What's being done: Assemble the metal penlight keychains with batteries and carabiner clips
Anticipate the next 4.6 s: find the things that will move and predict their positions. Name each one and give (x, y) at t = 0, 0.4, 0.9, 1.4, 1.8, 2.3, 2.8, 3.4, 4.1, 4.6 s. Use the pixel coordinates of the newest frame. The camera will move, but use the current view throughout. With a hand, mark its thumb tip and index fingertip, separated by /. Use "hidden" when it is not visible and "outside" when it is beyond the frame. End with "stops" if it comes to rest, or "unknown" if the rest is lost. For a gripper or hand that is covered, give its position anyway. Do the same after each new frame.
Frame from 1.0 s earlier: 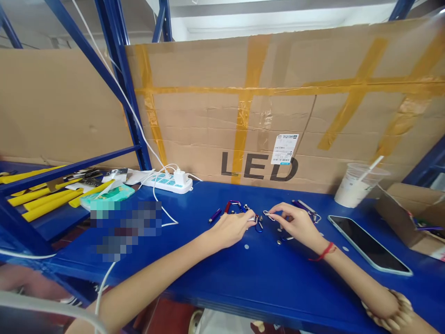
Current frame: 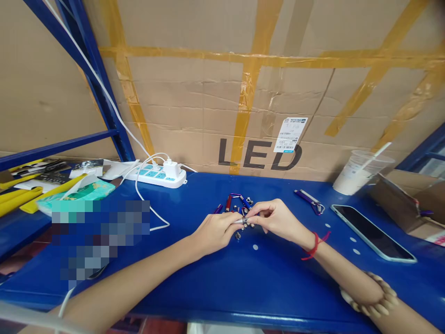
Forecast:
silver penlight body: (240, 222) (240, 227) (240, 225) (239, 214) (227, 206) (232, 208) (225, 202) (233, 206) (233, 208) (240, 213)
left hand: (241, 222)/(242, 226) (242, 229)/(239, 235) (241, 225)/(239, 229) (242, 218)/(244, 218) (233, 206)/(233, 205) (240, 210)/(239, 208) (234, 196)/(227, 195) (243, 208)/(240, 206) (240, 208)/(243, 209) (244, 214)/(248, 214)
right hand: (244, 219)/(246, 221) (244, 223)/(249, 227) (243, 224)/(247, 228) (248, 215)/(246, 216) (262, 203)/(267, 206) (254, 206)/(248, 205) (256, 203)/(251, 197) (253, 201)/(252, 201) (249, 208)/(251, 205) (253, 208)/(251, 207)

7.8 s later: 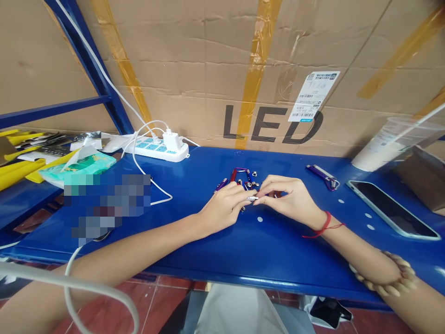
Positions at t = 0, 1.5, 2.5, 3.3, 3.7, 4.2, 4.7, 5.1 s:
silver penlight body: (250, 199) (238, 184) (242, 185) (234, 176) (252, 184) (276, 175) (261, 202) (272, 209)
left hand: (249, 199)/(258, 196) (246, 184)/(250, 181) (248, 186)/(252, 183) (241, 175)/(242, 172) (260, 174)/(256, 172) (290, 173)/(284, 171) (270, 202)/(269, 194) (283, 210)/(283, 204)
right hand: (254, 200)/(258, 201) (270, 168)/(272, 174) (260, 179)/(253, 178) (259, 183)/(255, 178) (267, 172)/(265, 166) (274, 174)/(266, 166) (260, 183)/(259, 177) (278, 182)/(270, 174)

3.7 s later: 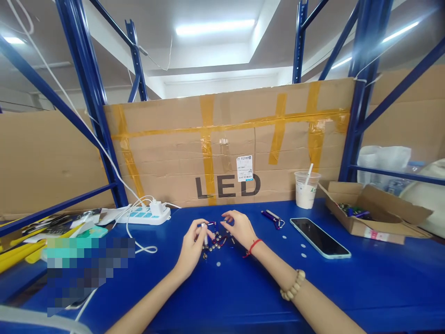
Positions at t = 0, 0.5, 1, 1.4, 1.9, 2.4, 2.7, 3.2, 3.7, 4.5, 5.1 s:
silver penlight body: (204, 233) (217, 223) (210, 245) (218, 250) (217, 253) (216, 251) (214, 251) (217, 249) (218, 264) (236, 247) (236, 252)
left hand: (206, 224)/(208, 224) (224, 221)/(223, 220) (215, 244)/(216, 238) (223, 249)/(227, 246) (223, 249)/(228, 247) (223, 250)/(225, 248) (218, 245)/(221, 254) (233, 254)/(221, 248) (231, 272)/(221, 266) (254, 256)/(243, 243) (256, 256)/(243, 252)
right hand: (223, 222)/(221, 218) (229, 224)/(223, 218) (216, 232)/(217, 228) (221, 228)/(221, 224) (223, 234)/(221, 226) (217, 224)/(212, 230) (224, 220)/(219, 226) (226, 224)/(226, 225) (229, 203)/(228, 214) (231, 204)/(225, 209) (234, 201)/(227, 205)

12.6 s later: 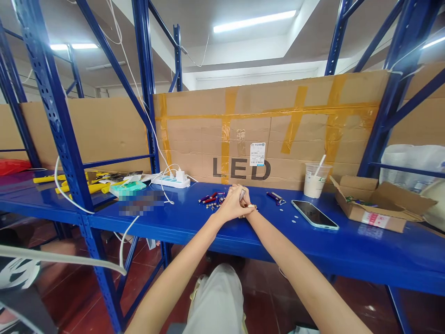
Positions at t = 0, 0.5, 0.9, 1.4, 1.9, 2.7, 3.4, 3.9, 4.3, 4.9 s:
silver penlight body: hidden (240, 194) (232, 193) (229, 192) (227, 190) (231, 193) (232, 191) (231, 194) (228, 192) (227, 194)

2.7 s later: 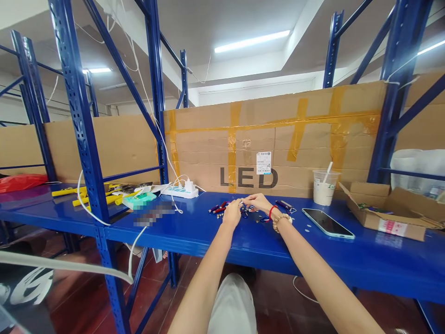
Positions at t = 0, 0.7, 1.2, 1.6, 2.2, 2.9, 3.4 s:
silver penlight body: (241, 202) (242, 200) (241, 203) (238, 201) (237, 204) (232, 201) hidden
silver carabiner clip: hidden hidden hidden hidden (254, 210) (248, 200) (240, 198)
right hand: (245, 201)/(246, 205) (244, 198)/(248, 203) (240, 196)/(244, 203) (252, 195)/(252, 200) (255, 210)/(254, 211) (248, 201)/(247, 202) (243, 198)/(242, 196)

